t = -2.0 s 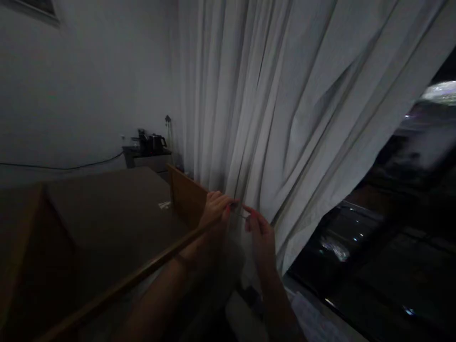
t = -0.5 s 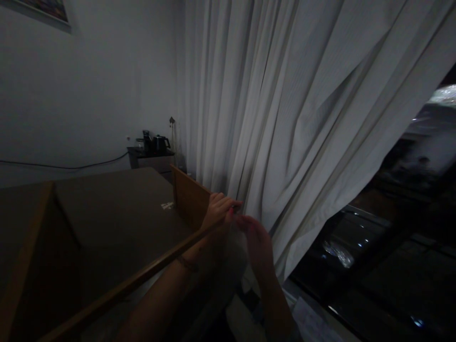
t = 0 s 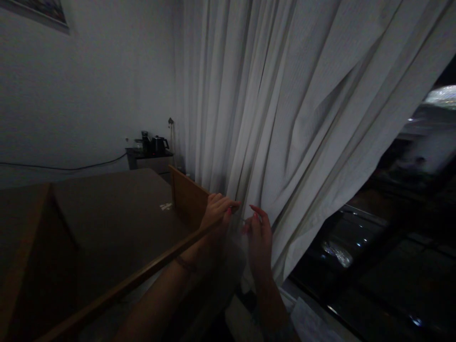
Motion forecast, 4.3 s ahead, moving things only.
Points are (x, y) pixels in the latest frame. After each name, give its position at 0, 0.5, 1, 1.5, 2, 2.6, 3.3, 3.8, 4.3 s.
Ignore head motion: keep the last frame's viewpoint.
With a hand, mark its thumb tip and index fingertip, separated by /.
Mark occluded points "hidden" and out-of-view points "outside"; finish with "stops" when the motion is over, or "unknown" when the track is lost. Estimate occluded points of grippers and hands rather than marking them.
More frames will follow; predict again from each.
right hand: (256, 213)/(251, 208) (246, 227)/(242, 225) (245, 222)/(239, 220) (240, 235)/(239, 221) (254, 215)/(245, 213) (245, 223)/(243, 232) (239, 233)/(239, 225) (248, 221)/(242, 225) (247, 222)/(245, 218)

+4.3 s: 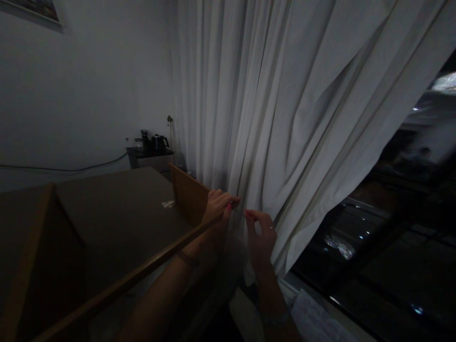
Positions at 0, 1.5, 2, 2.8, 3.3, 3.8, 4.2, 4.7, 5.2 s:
right hand: (248, 216)/(245, 213) (240, 228)/(241, 219) (251, 207)/(242, 225) (246, 218)/(239, 231) (249, 213)/(247, 236) (248, 213)/(248, 236) (247, 213)/(251, 234) (247, 211)/(250, 231) (245, 214)/(243, 212)

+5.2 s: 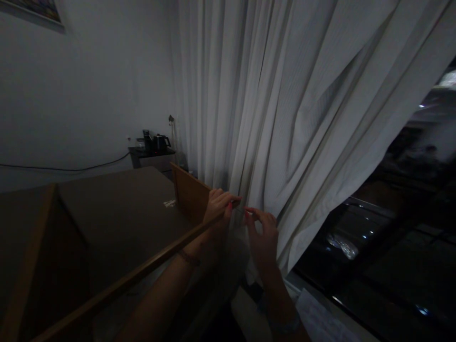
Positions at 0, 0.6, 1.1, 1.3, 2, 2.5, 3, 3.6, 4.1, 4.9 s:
right hand: (247, 214)/(245, 211) (249, 221)/(239, 216) (248, 222)/(249, 207) (247, 222)/(245, 217) (249, 220)/(245, 216) (250, 220)/(248, 214) (253, 213)/(256, 205) (250, 220)/(248, 217) (250, 217)/(246, 221) (251, 220)/(247, 215)

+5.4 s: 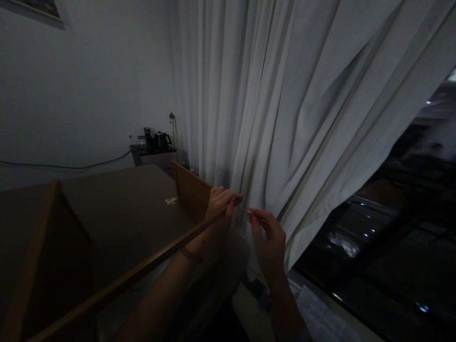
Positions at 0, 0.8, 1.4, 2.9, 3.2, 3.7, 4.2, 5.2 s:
right hand: (252, 218)/(249, 212) (249, 221)/(247, 217) (253, 218)/(253, 208) (253, 216)/(256, 204) (255, 217)/(252, 212) (249, 221)/(245, 218) (252, 217)/(250, 214) (254, 218)/(250, 215)

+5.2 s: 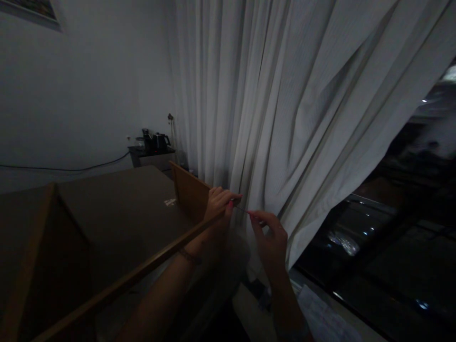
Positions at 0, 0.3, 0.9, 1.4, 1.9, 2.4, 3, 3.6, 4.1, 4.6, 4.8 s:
right hand: (253, 218)/(249, 215) (249, 223)/(244, 218) (252, 220)/(253, 208) (253, 217)/(251, 215) (254, 215)/(255, 206) (252, 223)/(250, 214) (253, 222)/(255, 209) (253, 217)/(251, 212) (252, 221)/(248, 217) (251, 215)/(248, 208) (252, 216)/(249, 212)

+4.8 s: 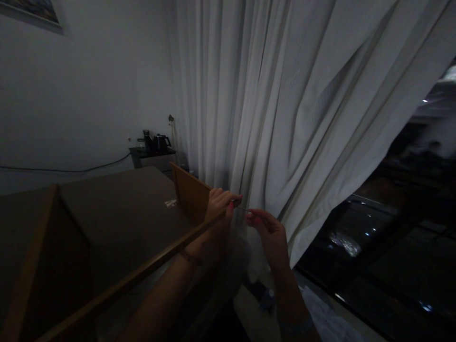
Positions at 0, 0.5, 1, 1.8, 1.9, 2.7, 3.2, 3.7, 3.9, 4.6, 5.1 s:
right hand: (253, 217)/(250, 213) (254, 209)/(249, 213) (251, 216)/(251, 211) (253, 213)/(250, 210) (255, 214)/(249, 216) (253, 213)/(249, 216) (251, 217)/(251, 215) (253, 216)/(257, 204) (248, 218)/(243, 216) (255, 210)/(248, 203) (251, 219)/(249, 218)

